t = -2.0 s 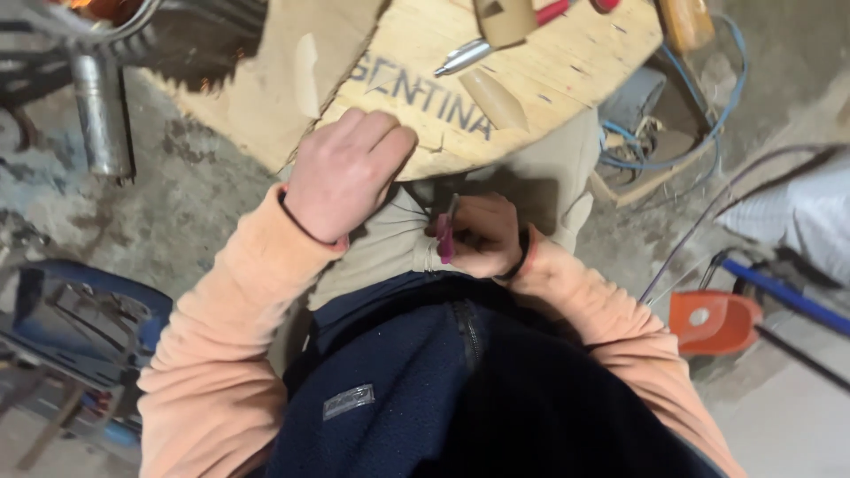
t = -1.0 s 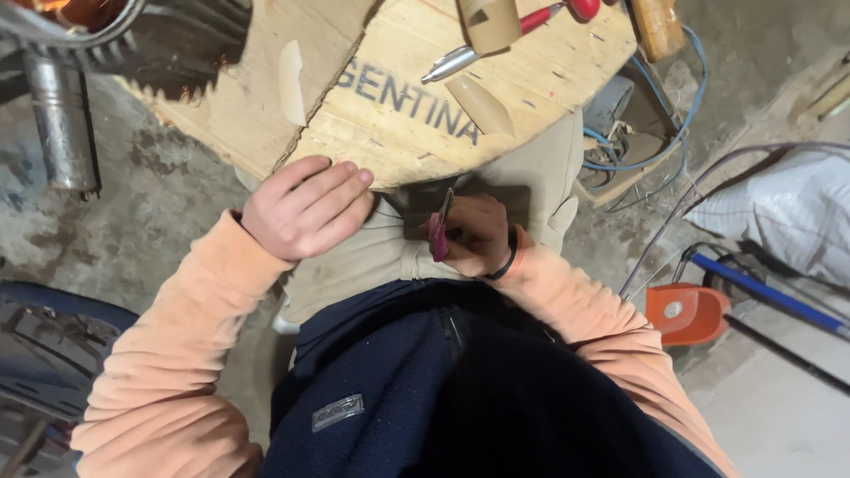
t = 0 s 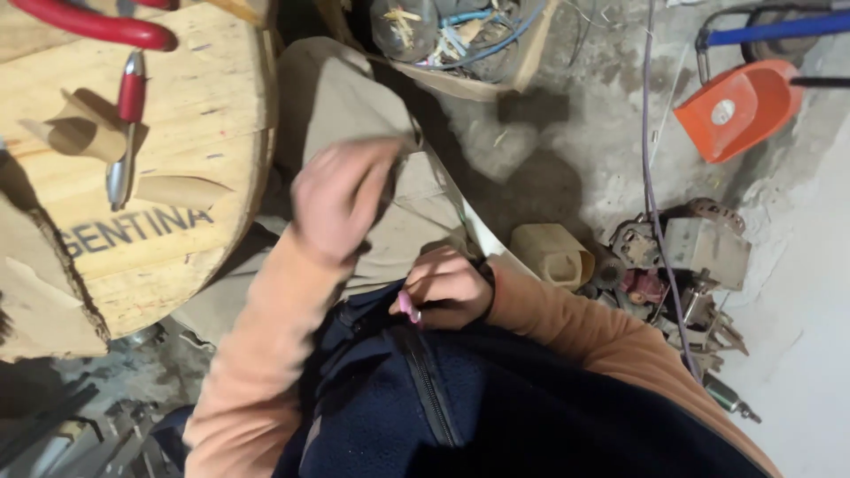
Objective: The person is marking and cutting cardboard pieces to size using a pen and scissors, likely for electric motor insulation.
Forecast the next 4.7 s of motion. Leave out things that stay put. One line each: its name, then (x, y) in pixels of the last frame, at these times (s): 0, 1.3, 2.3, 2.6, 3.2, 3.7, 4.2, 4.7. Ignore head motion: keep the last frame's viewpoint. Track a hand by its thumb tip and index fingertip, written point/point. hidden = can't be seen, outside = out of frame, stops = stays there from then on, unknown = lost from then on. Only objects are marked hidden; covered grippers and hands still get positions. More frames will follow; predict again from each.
pink-handled scissors: (412, 312) (374, 267) (303, 256) (293, 272) (287, 297) (269, 311) (266, 312) (263, 323)
pen-marked brown cardboard piece: (182, 190) (222, 329) (221, 299) (203, 308) (153, 340) (160, 339) (157, 347) (154, 352)
left hand: (385, 158)/(393, 146) (232, 322)/(201, 315) (213, 319)/(199, 298) (195, 325)/(186, 315) (176, 340)/(192, 332) (185, 341)/(197, 339) (179, 349)/(192, 346) (175, 354)/(191, 354)
right hand: (411, 323)/(400, 308) (352, 298)/(333, 230) (281, 270)/(254, 225) (272, 288)/(249, 264) (298, 331)/(294, 314) (272, 353)/(284, 320) (263, 366)/(295, 315) (261, 379)/(291, 319)

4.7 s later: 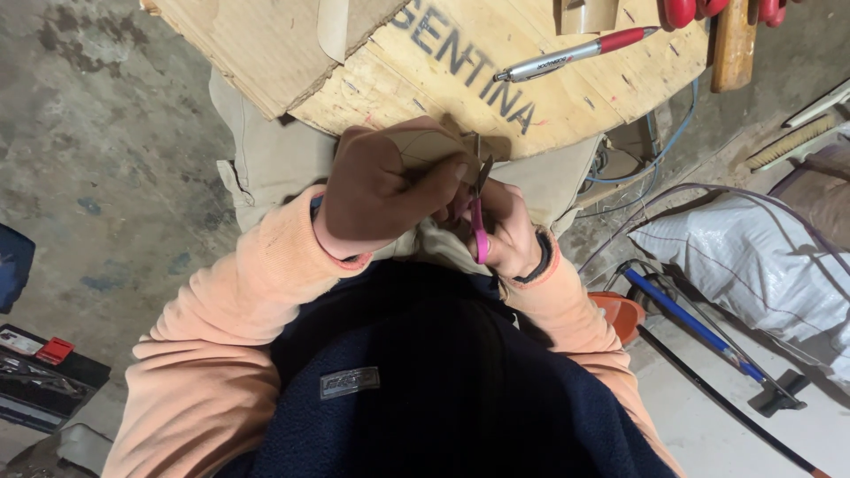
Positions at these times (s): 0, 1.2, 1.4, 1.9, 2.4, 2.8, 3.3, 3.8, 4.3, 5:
pink-handled scissors: (477, 202) (474, 205) (480, 206) (532, 233) (561, 247) (591, 230) (587, 203) (598, 199) (526, 208) (538, 214)
pen-marked brown cardboard piece: (429, 141) (428, 143) (441, 144) (566, 168) (641, 190) (578, 179) (524, 191) (551, 172) (549, 165) (552, 172)
left hand: (458, 165)/(464, 178) (452, 167)/(454, 178) (467, 172)/(469, 178) (570, 206)/(565, 202) (635, 220)/(620, 220) (572, 205)/(566, 207) (530, 218)/(530, 200) (544, 187)/(546, 178) (538, 173)/(556, 166) (553, 182)/(554, 186)
right hand: (477, 250)/(455, 214) (470, 247)/(448, 206) (476, 248)/(457, 211) (515, 258)/(504, 240) (546, 262)/(540, 257) (573, 235)/(575, 212) (541, 202)/(583, 161) (574, 208)/(582, 197) (510, 232)/(514, 225) (535, 249)/(513, 216)

